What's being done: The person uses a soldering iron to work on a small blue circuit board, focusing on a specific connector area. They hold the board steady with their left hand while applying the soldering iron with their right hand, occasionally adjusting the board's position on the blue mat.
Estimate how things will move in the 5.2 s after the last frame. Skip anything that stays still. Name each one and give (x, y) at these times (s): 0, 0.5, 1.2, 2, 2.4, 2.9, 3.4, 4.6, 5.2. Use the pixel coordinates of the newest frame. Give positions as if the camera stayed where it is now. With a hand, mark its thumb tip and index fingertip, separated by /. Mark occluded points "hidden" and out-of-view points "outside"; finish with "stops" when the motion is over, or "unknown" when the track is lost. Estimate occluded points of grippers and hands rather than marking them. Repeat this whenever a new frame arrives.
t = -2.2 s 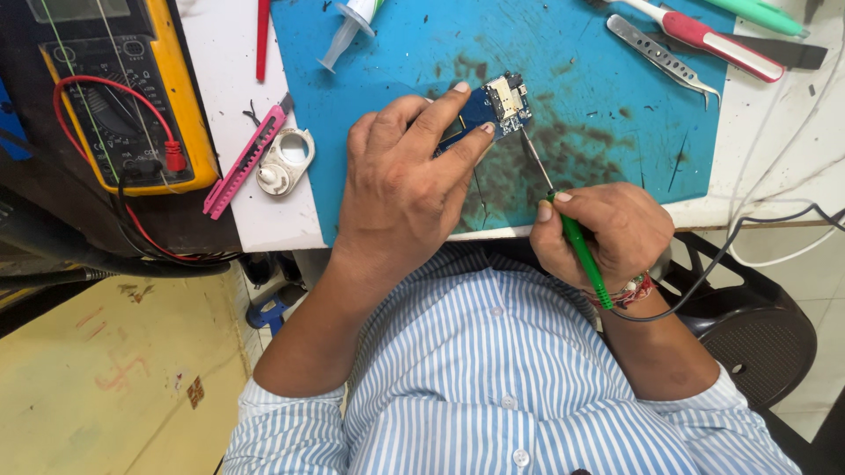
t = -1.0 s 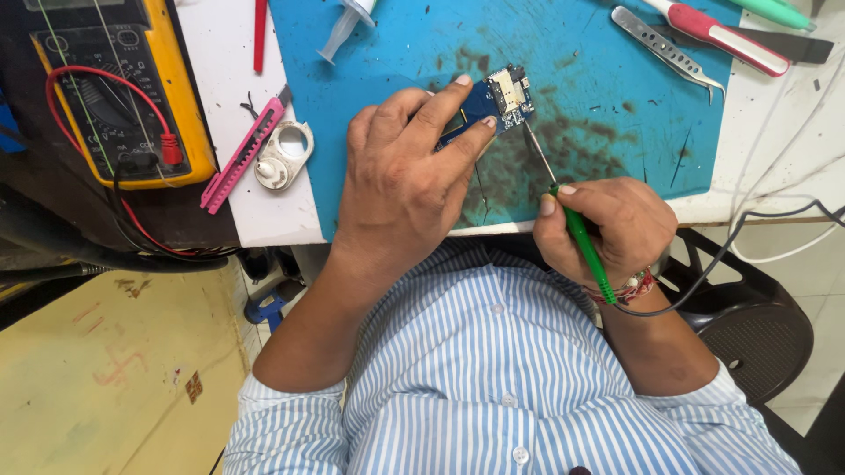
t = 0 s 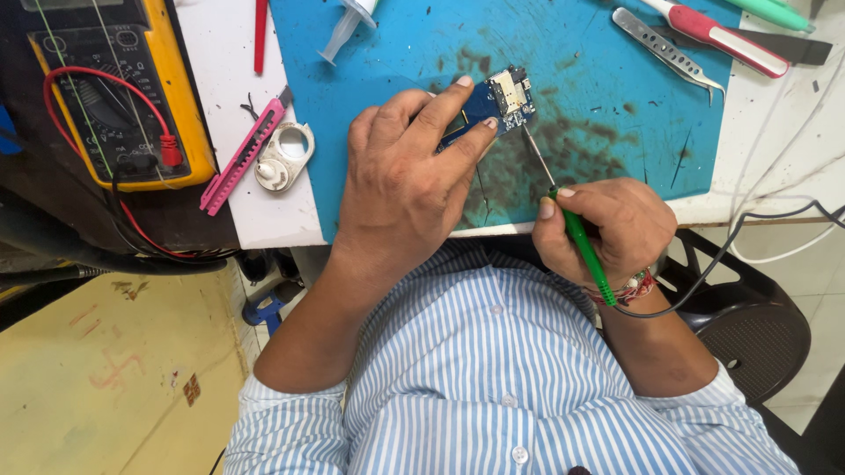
green-handled soldering iron: (570, 218) (568, 221) (570, 217) (582, 217) (582, 212) (620, 167) (630, 177) (630, 178) (640, 184)
small blue circuit board: (479, 107) (480, 107) (480, 109) (478, 106) (465, 129) (470, 134) stops
left hand: (472, 157)/(488, 122) (472, 159)/(488, 123) (472, 157)/(488, 123) (478, 152)/(485, 118) (485, 155)/(450, 84) (484, 164)/(464, 112) (485, 167)/(469, 118) stops
right hand: (553, 194)/(568, 197) (550, 196)/(567, 200) (549, 195)/(567, 199) (562, 192)/(584, 195) (564, 186)/(584, 184) (602, 151)/(619, 149) (611, 150)/(630, 150) (612, 153)/(628, 153) (621, 159)/(640, 154)

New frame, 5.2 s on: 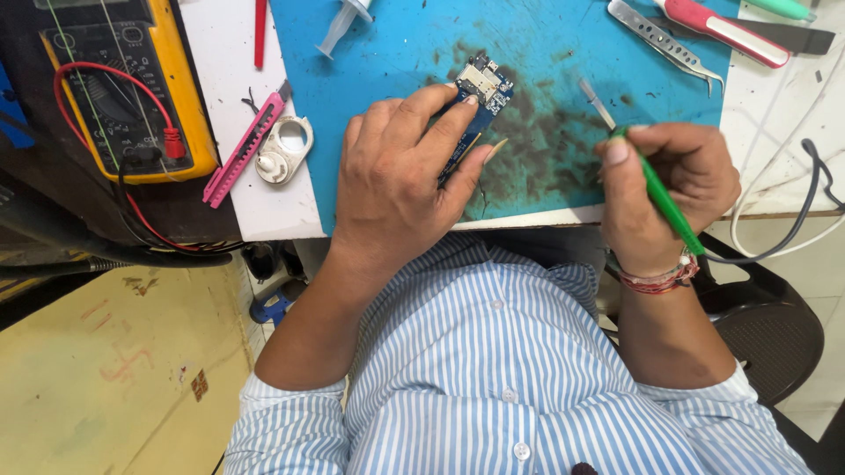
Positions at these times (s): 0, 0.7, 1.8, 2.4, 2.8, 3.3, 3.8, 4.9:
green-handled soldering iron: (643, 166) (632, 170) (606, 184) (601, 182) (596, 179) (606, 175) (599, 171) (566, 196)
small blue circuit board: (470, 117) (471, 116) (463, 101) (472, 104) (468, 103) (469, 104) (460, 99) (464, 107)
left hand: (486, 155)/(468, 104) (485, 153)/(468, 105) (480, 137)/(481, 101) (488, 152)/(490, 122) (481, 148)/(489, 119) (484, 146)/(481, 126) (469, 140)/(463, 95) (474, 146)/(464, 96)
right hand: (623, 141)/(643, 135) (611, 140)/(629, 135) (582, 163)/(599, 157) (576, 168)/(593, 163) (575, 168)/(590, 161) (585, 161)/(601, 153) (573, 160)/(588, 154) (541, 179)/(560, 170)

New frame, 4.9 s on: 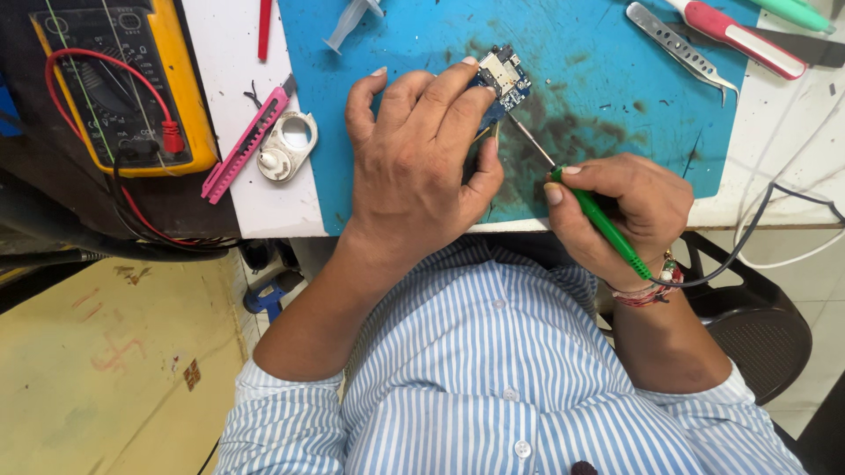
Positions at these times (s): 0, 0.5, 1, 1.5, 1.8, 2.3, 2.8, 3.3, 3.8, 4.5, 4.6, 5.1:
green-handled soldering iron: (580, 197) (574, 192) (580, 192) (587, 205) (594, 198) (599, 183) stops
small blue circuit board: (482, 103) (482, 111) (485, 113) (489, 122) (496, 104) (499, 86) stops
left hand: (490, 143)/(484, 92) (488, 150)/(479, 89) (489, 153)/(481, 88) (493, 157)/(483, 88) (496, 146)/(486, 74) (498, 131)/(489, 53) (496, 126)/(486, 49) stops
right hand: (555, 179)/(575, 170) (552, 178)/(571, 171) (557, 183)/(574, 174) (564, 188)/(581, 180) (570, 183)/(588, 174) (571, 168)/(593, 158) (572, 164)/(593, 152) stops

